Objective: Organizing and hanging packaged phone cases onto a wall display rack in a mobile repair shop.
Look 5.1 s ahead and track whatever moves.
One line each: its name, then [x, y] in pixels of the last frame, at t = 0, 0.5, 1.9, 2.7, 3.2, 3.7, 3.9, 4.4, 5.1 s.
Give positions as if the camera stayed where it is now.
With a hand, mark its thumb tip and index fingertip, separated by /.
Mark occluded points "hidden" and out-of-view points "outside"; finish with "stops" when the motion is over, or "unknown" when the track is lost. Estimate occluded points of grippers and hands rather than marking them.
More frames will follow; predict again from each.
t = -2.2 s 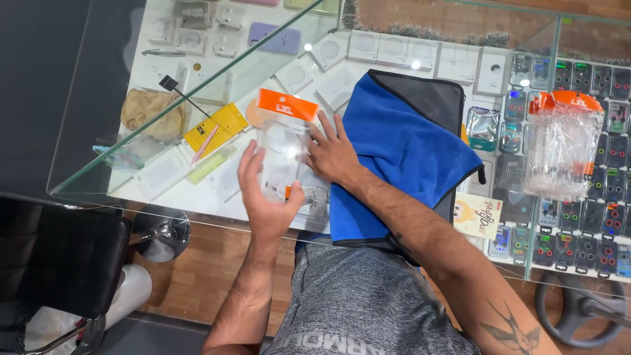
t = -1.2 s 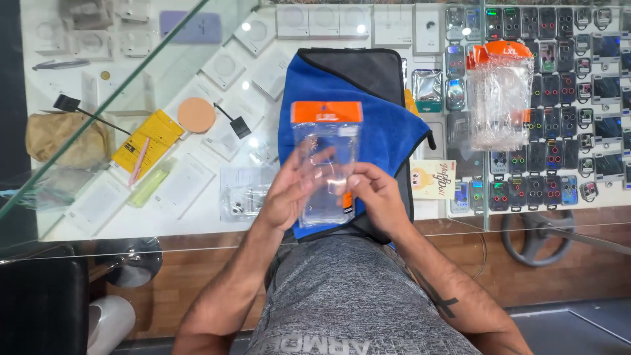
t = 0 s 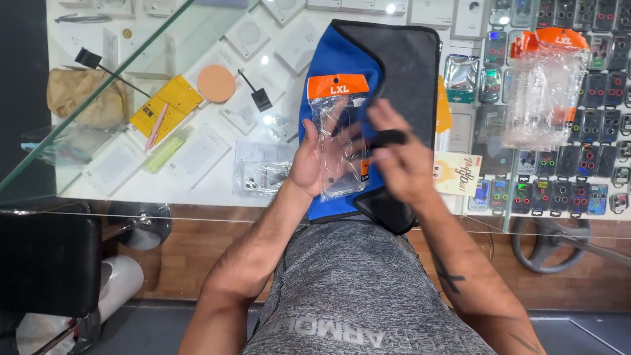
clear phone case in orange-topped packet: [339, 136] [318, 103] [353, 152] [305, 104] [327, 150] [313, 142] [344, 139] [383, 145] [396, 144]
black metal display hook: [255, 91] [255, 91] [255, 91] [255, 91] [255, 91] [255, 91] [255, 91] [255, 91] [269, 95]
left hand: [306, 122]/[344, 102] [285, 107]/[319, 83] [341, 140]/[342, 120] [286, 125]/[325, 113] [297, 148]/[328, 120] [292, 141]/[312, 113] [346, 145]/[327, 112] [311, 141]/[305, 128] [272, 109]/[275, 107]
right hand: [382, 150]/[373, 125] [323, 198]/[307, 182] [387, 135]/[378, 115] [326, 194]/[311, 176] [389, 114]/[392, 96] [438, 135]/[504, 122] [377, 180]/[391, 141] [389, 169]/[408, 140] [395, 177]/[396, 166]

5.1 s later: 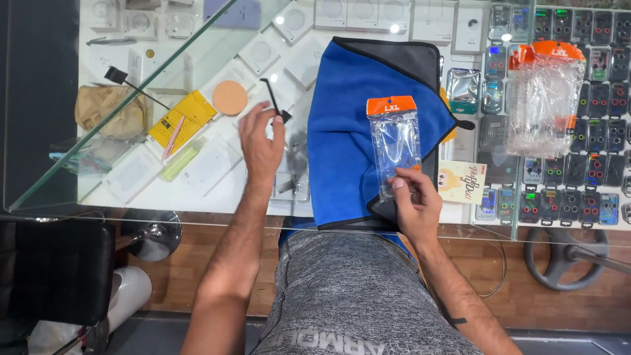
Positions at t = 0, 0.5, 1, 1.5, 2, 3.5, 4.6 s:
clear phone case in orange-topped packet: [396, 147] [393, 140] [394, 142] [394, 142] [420, 166] [354, 164] [326, 139]
clear phone case in orange-topped packet: [549, 99] [549, 99] [549, 99] [549, 99] [549, 99] [549, 99] [623, 79]
black metal display hook: [275, 104] [356, 180] [347, 166] [313, 147] [331, 153] [362, 156] [348, 127]
left hand: [278, 116]/[281, 115] [342, 190]/[344, 169] [324, 180]/[315, 158] [290, 164]/[276, 139] [303, 161]/[293, 137] [342, 165]/[332, 140] [309, 139]/[297, 115]
right hand: [396, 179]/[396, 168] [382, 169]/[383, 164] [375, 172]/[395, 144] [386, 177]/[410, 144] [418, 193]/[430, 152] [360, 195]/[372, 153] [569, 132]/[605, 113]

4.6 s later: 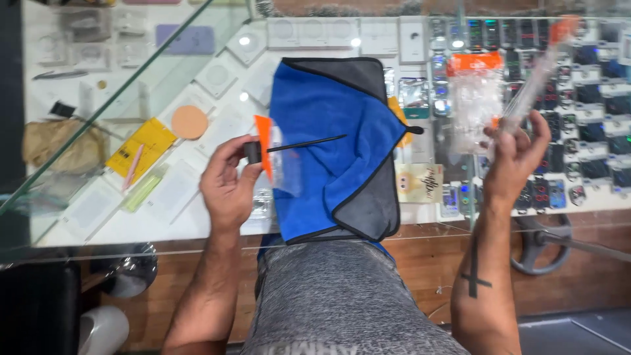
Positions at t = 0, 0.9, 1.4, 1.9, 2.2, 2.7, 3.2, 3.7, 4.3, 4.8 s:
clear phone case in orange-topped packet: [278, 158] [274, 155] [287, 160] [286, 166] [261, 163] [267, 159] [281, 156] [274, 157] [283, 160] [301, 162]
clear phone case in orange-topped packet: [532, 84] [370, 152] [334, 160] [296, 166] [270, 162] [275, 159] [287, 154] [281, 155] [289, 159] [306, 162]
clear phone case in orange-topped packet: [475, 104] [475, 104] [475, 104] [475, 104] [475, 104] [504, 89] [400, 142] [368, 150] [347, 160] [315, 160]
black metal display hook: [294, 146] [302, 157] [309, 166] [317, 171] [291, 165] [298, 159] [314, 156] [306, 158] [314, 163] [335, 165]
left hand: [261, 160]/[247, 138] [267, 166]/[257, 143] [282, 173]/[272, 148] [281, 178]/[272, 153] [258, 175]/[248, 152] [262, 170]/[251, 147] [277, 165]/[267, 142] [268, 168]/[258, 145] [278, 170]/[269, 146] [296, 169]/[289, 145]
right hand: [498, 132]/[526, 113] [374, 188]/[383, 138] [352, 191]/[350, 141] [355, 162]/[356, 125] [458, 120]/[492, 107] [475, 126]/[516, 105] [386, 179]/[415, 132] [374, 182]/[381, 141] [356, 188]/[354, 148] [323, 192]/[324, 146]

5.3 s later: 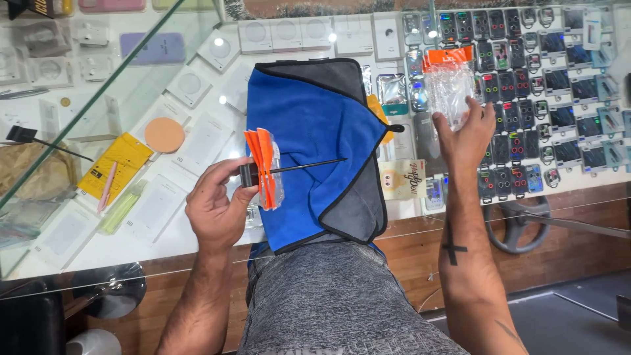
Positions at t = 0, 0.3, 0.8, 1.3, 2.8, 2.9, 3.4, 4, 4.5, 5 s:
clear phone case in orange-topped packet: [274, 170] [272, 172] [260, 169] [263, 172] hidden hidden hidden hidden hidden hidden
clear phone case in orange-topped packet: [451, 93] [448, 93] [370, 127] [354, 166] [290, 176] [286, 174] [282, 174] [276, 177] [277, 180] [289, 188]
clear phone case in orange-topped packet: hidden hidden [447, 99] [447, 99] [447, 99] [447, 99] [464, 91] [366, 153] [351, 164] [307, 178]
black metal display hook: [292, 169] [289, 169] [287, 164] [288, 167] [297, 174] [295, 172] [293, 172] [294, 170] [294, 173] [314, 180]
left hand: [256, 183]/[242, 161] [254, 183]/[238, 161] [253, 181]/[236, 158] [251, 182]/[237, 159] [258, 187]/[244, 163] [258, 186]/[243, 162] [256, 185]/[242, 162] [255, 185]/[241, 162] [255, 187]/[241, 164] [271, 189]/[261, 166]
right hand: [435, 118]/[466, 100] [442, 123]/[471, 106] [389, 166]/[416, 109] [375, 190]/[377, 135] [420, 116]/[448, 97] [431, 119]/[459, 103] [446, 126]/[477, 101] [382, 182]/[388, 129] [370, 186]/[367, 135] [317, 201]/[307, 148]

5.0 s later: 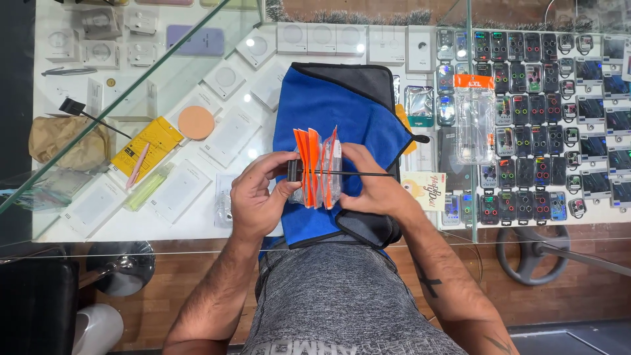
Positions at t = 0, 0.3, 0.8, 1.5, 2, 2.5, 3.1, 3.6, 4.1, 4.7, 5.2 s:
clear phone case in orange-topped packet: [333, 169] [333, 166] [320, 160] [317, 156] [311, 159] hidden hidden hidden hidden hidden hidden
clear phone case in orange-topped packet: [474, 119] [474, 119] [475, 113] [399, 149] [377, 159] [315, 170] [357, 237] outside outside outside outside
black metal display hook: [339, 173] [331, 169] [317, 160] [315, 157] [312, 160] [312, 170] [335, 221] [465, 340] outside outside outside
left hand: [297, 177]/[289, 154] [291, 175]/[284, 151] [280, 170]/[270, 146] [277, 168]/[266, 144] [274, 170]/[263, 146] [272, 178]/[263, 153] [298, 209]/[300, 180] [431, 296]/[438, 268] outside outside outside
right hand: [336, 197]/[333, 143] [338, 191]/[347, 135] [455, 141]/[488, 129] [410, 187]/[425, 146] [395, 192]/[399, 153] [328, 198]/[329, 156] [354, 244]/[387, 180] outside outside outside outside

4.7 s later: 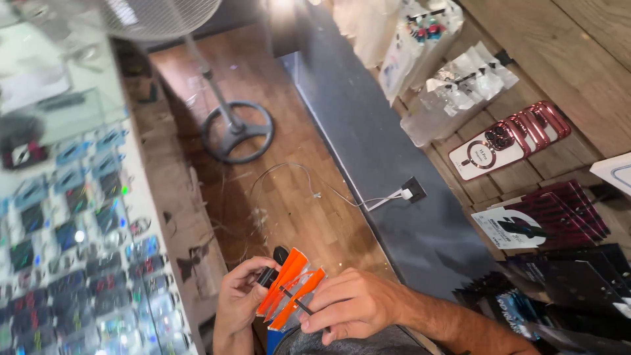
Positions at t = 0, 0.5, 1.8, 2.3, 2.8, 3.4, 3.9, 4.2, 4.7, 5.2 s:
clear phone case in orange-topped packet: [298, 300] [240, 172] [292, 32] [278, 38] [264, 36] [256, 34] [264, 43] [273, 60] [282, 97] [291, 135]
black metal display hook: [292, 297] [239, 169] [301, 25] [291, 29] [274, 32] [264, 31] [271, 41] [281, 59] [288, 97] [296, 135]
left hand: [264, 287]/[274, 265] [223, 163]/[241, 156] outside/[309, 13] [279, 9]/[299, 16] outside/[278, 10] [255, 6]/[276, 20] [267, 21]/[287, 35] [276, 36]/[295, 50] [287, 77]/[305, 86] [297, 116]/[315, 123]
right hand: [323, 342]/[304, 327] [241, 182]/[232, 174] [301, 46]/[301, 42] [290, 38]/[289, 44] [279, 54]/[282, 49] [264, 41]/[264, 43] [267, 45]/[264, 47] [277, 65]/[272, 66] [285, 98]/[277, 97] [291, 136]/[282, 135]

